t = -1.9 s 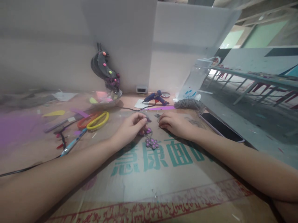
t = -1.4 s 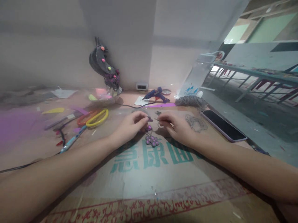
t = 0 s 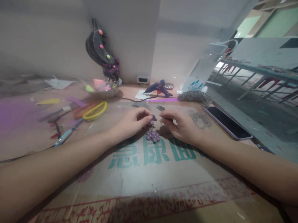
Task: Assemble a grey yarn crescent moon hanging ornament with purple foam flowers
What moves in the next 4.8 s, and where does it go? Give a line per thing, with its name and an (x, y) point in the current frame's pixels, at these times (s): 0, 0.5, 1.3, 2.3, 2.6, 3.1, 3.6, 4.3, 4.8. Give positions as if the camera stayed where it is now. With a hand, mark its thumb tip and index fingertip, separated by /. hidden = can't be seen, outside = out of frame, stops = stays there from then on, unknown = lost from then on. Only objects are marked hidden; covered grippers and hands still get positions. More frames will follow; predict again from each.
left hand: (154, 118)/(153, 120) (153, 117)/(152, 117) (156, 122)/(157, 125) (155, 122)/(156, 125) (154, 121)/(155, 126) (156, 119)/(153, 126) (154, 120)/(157, 116) (154, 118)/(153, 122) (155, 119)/(154, 122)
right hand: (163, 120)/(158, 119) (164, 118)/(158, 114) (162, 120)/(158, 122) (160, 120)/(160, 123) (161, 121)/(157, 120) (165, 116)/(164, 119) (165, 115)/(162, 117) (162, 119)/(160, 121) (160, 120)/(159, 122)

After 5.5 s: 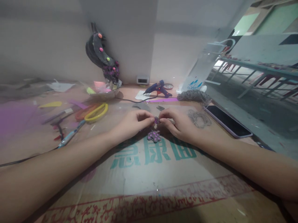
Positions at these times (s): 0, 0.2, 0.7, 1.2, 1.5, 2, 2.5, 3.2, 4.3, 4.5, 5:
right hand: (160, 120)/(159, 120) (162, 120)/(163, 110) (159, 121)/(158, 123) (160, 120)/(158, 121) (163, 118)/(161, 117) (162, 121)/(158, 122) (163, 121)/(160, 120) (161, 122)/(157, 122) (164, 115)/(164, 116) (160, 120)/(162, 121) (160, 120)/(162, 122)

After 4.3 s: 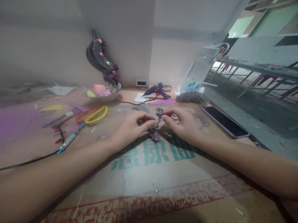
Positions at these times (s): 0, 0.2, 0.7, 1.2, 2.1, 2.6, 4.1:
purple foam flowers on grey yarn strands: (155, 131) (155, 133) (155, 133) (173, 116) (155, 133) (154, 133) (153, 131)
left hand: (155, 122)/(155, 122) (156, 124)/(153, 124) (153, 122)/(153, 125) (147, 116)/(146, 126) (154, 121)/(152, 123) (154, 124)/(152, 124) (149, 119)/(148, 120)
right hand: (163, 116)/(163, 118) (159, 121)/(161, 123) (159, 122)/(161, 124) (175, 105)/(174, 105) (158, 121)/(158, 123) (165, 115)/(164, 113) (163, 117)/(164, 118)

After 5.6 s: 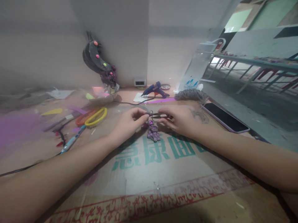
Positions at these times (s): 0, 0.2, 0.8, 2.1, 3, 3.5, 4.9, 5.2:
small metal thread snips: (158, 115) (158, 115) (157, 115) (158, 116) (160, 109) stops
right hand: (159, 120)/(159, 115) (159, 119)/(158, 113) (159, 119)/(158, 114) (159, 119)/(157, 114) (165, 108)/(162, 98) (162, 122)/(159, 122) (159, 127)/(156, 127) (162, 125)/(157, 126)

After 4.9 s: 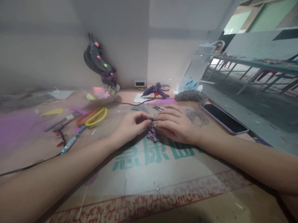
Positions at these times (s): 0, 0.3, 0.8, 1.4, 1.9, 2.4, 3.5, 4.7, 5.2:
small metal thread snips: (158, 108) (158, 108) (158, 108) (169, 101) (160, 113) (159, 114) (158, 116) stops
right hand: (159, 128)/(156, 128) (162, 125)/(157, 126) (164, 111)/(161, 106) (173, 103)/(168, 101) (165, 116)/(161, 112) (164, 115)/(160, 112) (162, 116)/(157, 114) stops

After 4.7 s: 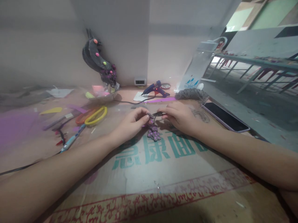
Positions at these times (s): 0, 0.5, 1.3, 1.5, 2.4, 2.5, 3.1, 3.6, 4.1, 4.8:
small metal thread snips: (158, 114) (158, 115) (160, 114) (161, 114) (167, 113) (164, 119) (165, 119) (164, 120) (164, 125) (165, 121)
left hand: (152, 117)/(150, 118) (152, 117)/(151, 118) (152, 117)/(150, 119) (152, 117)/(151, 120) (151, 116)/(151, 119) (152, 117)/(151, 120) (146, 111)/(150, 113) (153, 122)/(152, 117) (152, 121)/(151, 119) (139, 106)/(139, 117)
right hand: (162, 114)/(158, 113) (162, 114)/(157, 114) (163, 118)/(158, 112) (166, 118)/(159, 110) (161, 118)/(161, 110) (162, 120)/(160, 116) (161, 121)/(158, 119) (159, 121)/(157, 120) (158, 125)/(157, 123) (159, 123)/(157, 122)

